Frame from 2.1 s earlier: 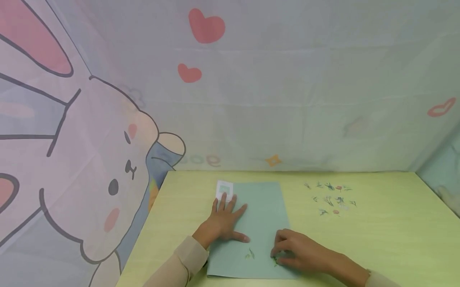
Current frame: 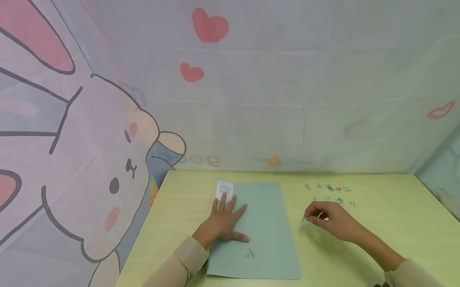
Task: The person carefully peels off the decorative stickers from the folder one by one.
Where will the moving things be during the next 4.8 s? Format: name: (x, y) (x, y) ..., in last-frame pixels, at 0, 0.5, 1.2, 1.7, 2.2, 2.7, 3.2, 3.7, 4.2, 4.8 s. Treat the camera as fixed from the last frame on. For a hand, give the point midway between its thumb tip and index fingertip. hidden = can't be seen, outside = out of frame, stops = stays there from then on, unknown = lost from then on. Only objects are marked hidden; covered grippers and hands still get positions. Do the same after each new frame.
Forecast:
small dark green leafy sticker: (305, 219) (325, 208) (346, 212) (346, 216) stops
right hand: (300, 213) (319, 201) (339, 205) (338, 207) (338, 205) (318, 205) (297, 210) (279, 219) (261, 228) (248, 242)

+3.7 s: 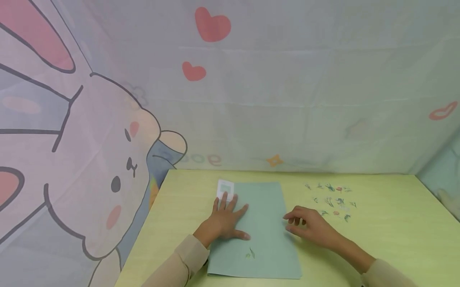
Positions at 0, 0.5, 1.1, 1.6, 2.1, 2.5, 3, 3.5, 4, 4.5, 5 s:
right hand: (280, 219) (261, 228) (249, 242) (249, 246) (250, 246) (249, 244) (249, 247) (247, 244) (247, 244) (249, 244) (251, 240)

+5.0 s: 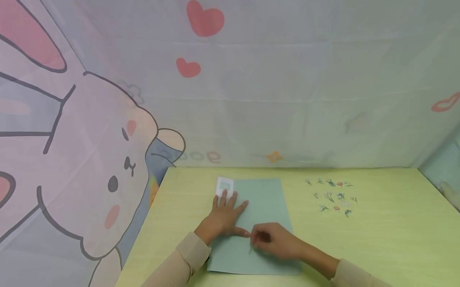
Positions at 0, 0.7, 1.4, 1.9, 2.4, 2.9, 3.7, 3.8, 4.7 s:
clear sticker with slender green sprig: (252, 247) (261, 241) (278, 223) (289, 216) (308, 201) (328, 195) (355, 201) (357, 202) (361, 211)
right hand: (250, 238) (261, 232) (278, 215) (289, 207) (305, 196) (324, 190) (350, 195) (352, 197) (357, 204)

